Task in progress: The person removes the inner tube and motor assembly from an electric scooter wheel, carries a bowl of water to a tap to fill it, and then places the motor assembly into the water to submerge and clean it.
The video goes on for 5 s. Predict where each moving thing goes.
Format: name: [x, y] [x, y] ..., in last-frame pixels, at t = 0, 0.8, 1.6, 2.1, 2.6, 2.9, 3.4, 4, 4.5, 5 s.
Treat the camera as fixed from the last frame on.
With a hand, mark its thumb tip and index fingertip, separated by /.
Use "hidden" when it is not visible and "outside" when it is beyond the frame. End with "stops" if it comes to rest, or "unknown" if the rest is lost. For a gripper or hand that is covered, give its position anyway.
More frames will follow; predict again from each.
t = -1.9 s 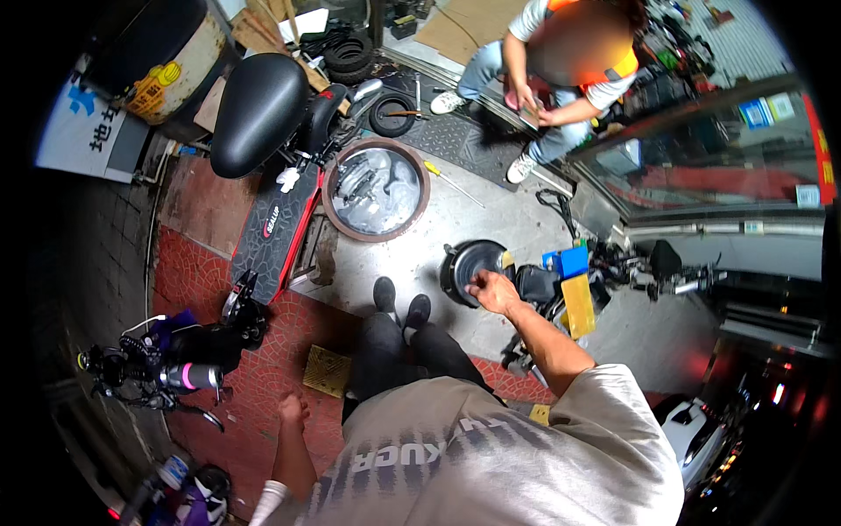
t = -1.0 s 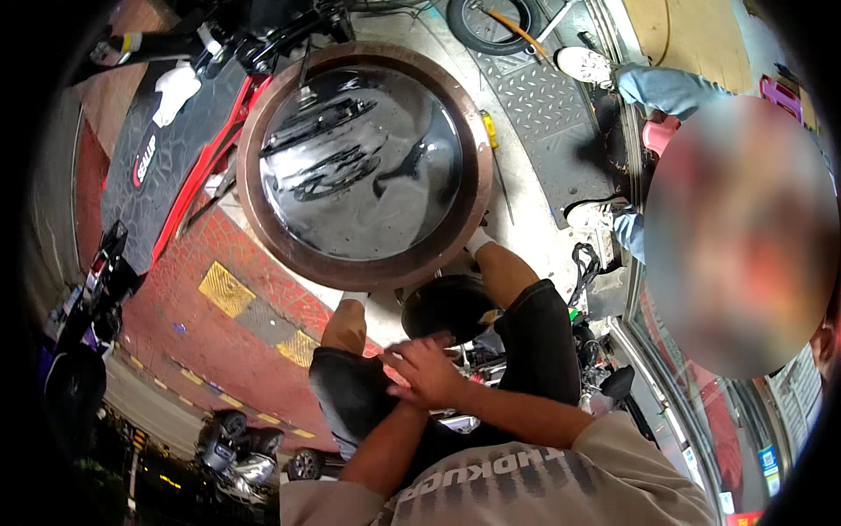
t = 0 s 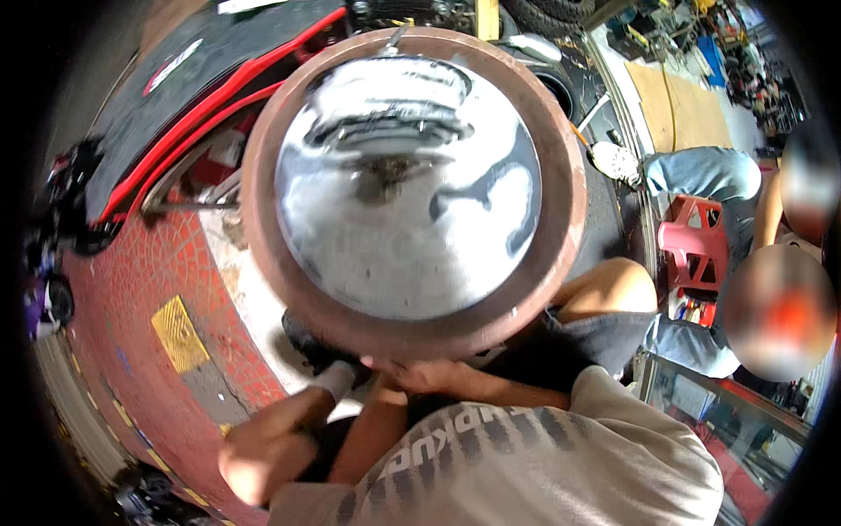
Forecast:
black scooter hub motor assembly: [388, 121] [388, 121] [390, 121] [399, 117] [386, 114] [405, 111] [399, 122] [411, 109] [400, 103] [388, 112]
left hand: [408, 337]/[405, 335] [440, 371]/[418, 336] [345, 182]/[335, 145] [358, 187]/[346, 133] [358, 188]/[340, 125] [379, 196]/[365, 127] [371, 193]/[353, 129] [388, 196]/[367, 122] [377, 195]/[355, 120] [368, 188]/[338, 114]
right hand: [381, 364]/[370, 363] [470, 97]/[448, 74] [494, 147]/[491, 127] [496, 128]/[486, 138] [413, 23]/[390, 54] [496, 95]/[496, 105] [398, 15]/[381, 53] [522, 75]/[495, 84] [496, 70]/[493, 91] [413, 10]/[390, 47]

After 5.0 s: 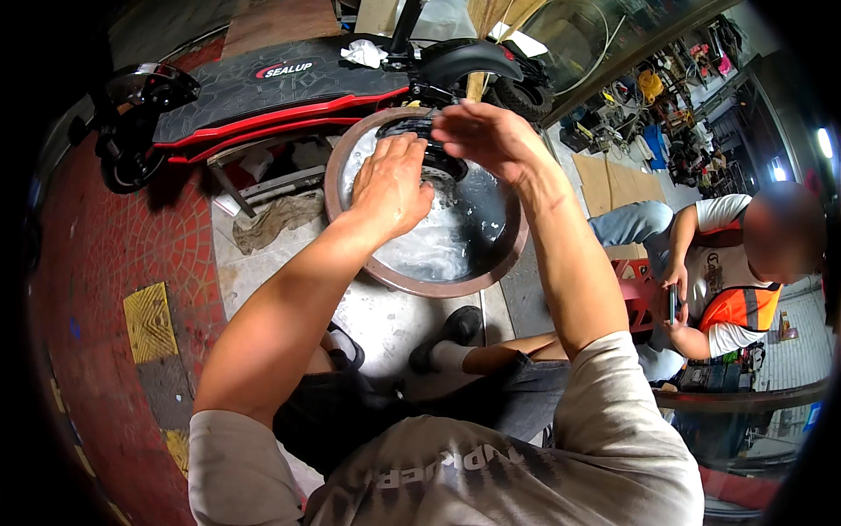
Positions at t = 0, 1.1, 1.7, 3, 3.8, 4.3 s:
black scooter hub motor assembly: [430, 153] [426, 148] [447, 149] [452, 153] [415, 140] [440, 148]
left hand: [423, 181]/[419, 138] [416, 168]/[382, 134] [437, 153]/[427, 131] [443, 173]/[449, 139] [412, 150]/[395, 129] [422, 147]/[401, 133]
right hand: [468, 99]/[451, 114] [479, 159]/[479, 166] [478, 151]/[476, 162] [484, 111]/[473, 119] [428, 149]/[418, 128] [482, 166]/[477, 167]

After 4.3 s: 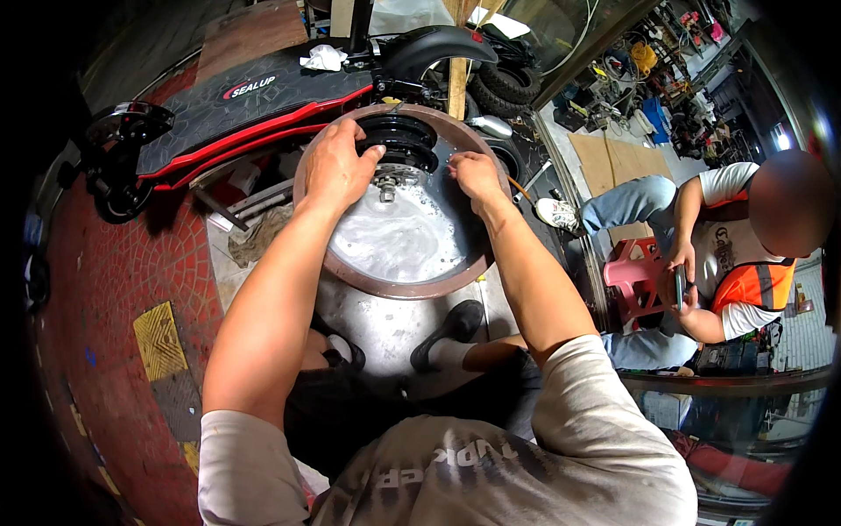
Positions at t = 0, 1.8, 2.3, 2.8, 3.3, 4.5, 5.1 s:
left hand: [379, 148]/[356, 137] [375, 151]/[349, 131] [375, 150]/[347, 132] [376, 150]/[347, 134] [376, 151]/[353, 133] [390, 169]/[377, 131] [394, 162]/[372, 134]
right hand: [453, 157]/[450, 158] [408, 123]/[410, 132] [406, 142]/[423, 138] [424, 148]/[427, 145] [447, 181]/[454, 175] [487, 280]/[492, 286] [494, 255]/[502, 261]

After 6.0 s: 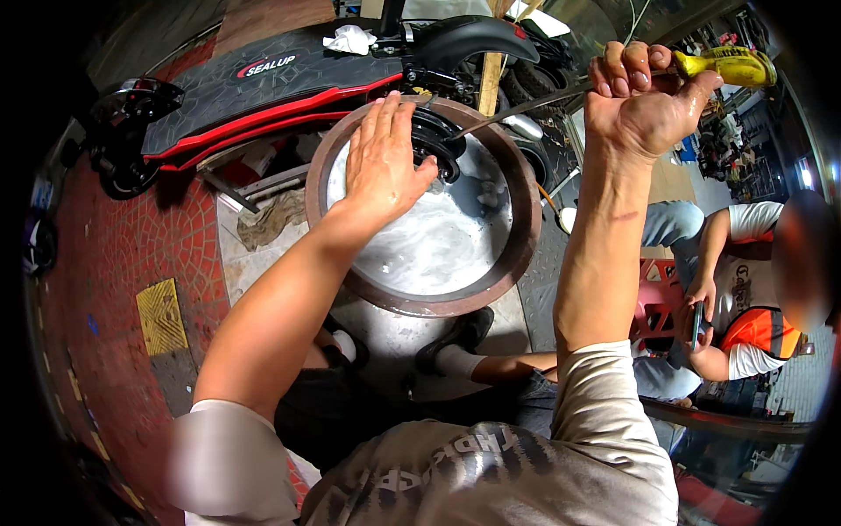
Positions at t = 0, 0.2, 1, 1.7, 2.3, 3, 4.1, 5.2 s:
long yellow-handled screwdriver: [631, 79] [604, 48] [542, 75] [467, 118] [533, 115] [633, 150] [462, 50] [603, 205]
left hand: [425, 156]/[406, 102] [426, 157]/[408, 100] [430, 164]/[425, 110] [429, 162]/[427, 105] stops
right hand: [723, 87]/[653, 61] [700, 44]/[619, 32] outside/[371, 5] outside/[428, 18] [521, 96]/[504, 115] [677, 135]/[621, 155] [432, 47]/[443, 91] [623, 196]/[593, 189]

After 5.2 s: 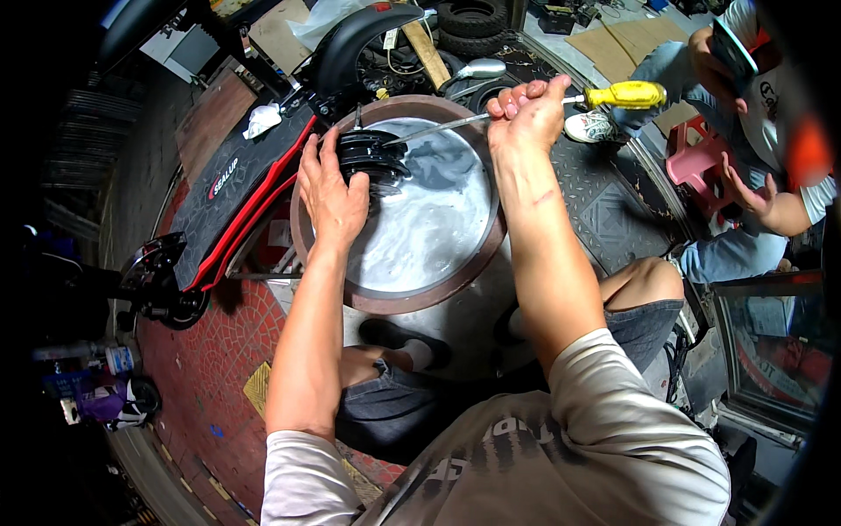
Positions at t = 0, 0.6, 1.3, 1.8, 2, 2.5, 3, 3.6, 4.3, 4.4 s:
black scooter hub motor assembly: hidden [373, 159] [372, 158] [385, 176] [383, 173] [374, 156] [370, 154] [376, 149] [363, 157] [355, 164]
long yellow-handled screwdriver: [539, 105] [464, 45] [248, 88] [248, 128] [256, 106] [263, 88] [556, 199] [530, 268] stops
right hand: [573, 79]/[534, 93] [510, 14]/[486, 62] [218, 65]/[268, 109] [248, 142]/[275, 148] [258, 129]/[282, 135] outside/[473, 48] [555, 186]/[562, 191] [446, 127]/[442, 134] [436, 107]/[434, 125] [405, 93]/[398, 115]

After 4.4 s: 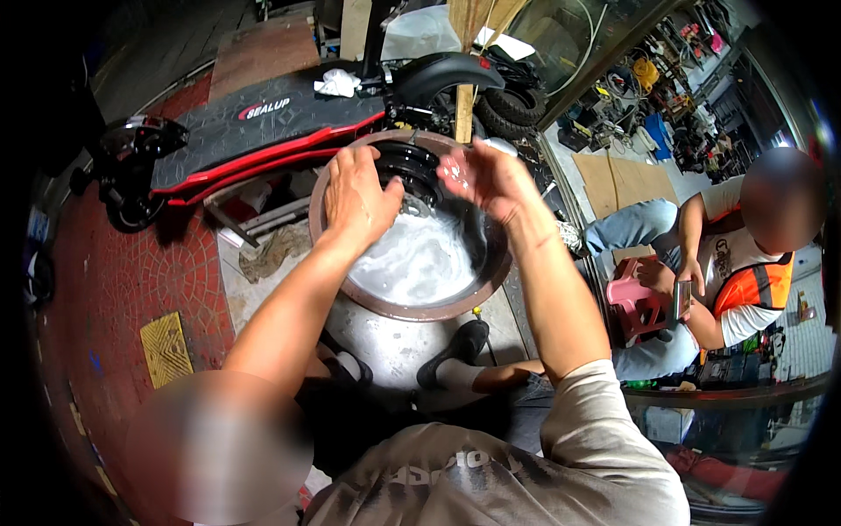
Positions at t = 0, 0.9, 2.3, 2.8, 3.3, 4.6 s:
left hand: [394, 177]/[371, 149] [396, 182]/[385, 197] [398, 177]/[405, 213] [385, 171]/[394, 213] stops
right hand: [474, 143]/[457, 156] [465, 142]/[458, 156] [406, 133]/[411, 129] [475, 166]/[461, 176] [472, 177]/[465, 187] [460, 156]/[445, 172]

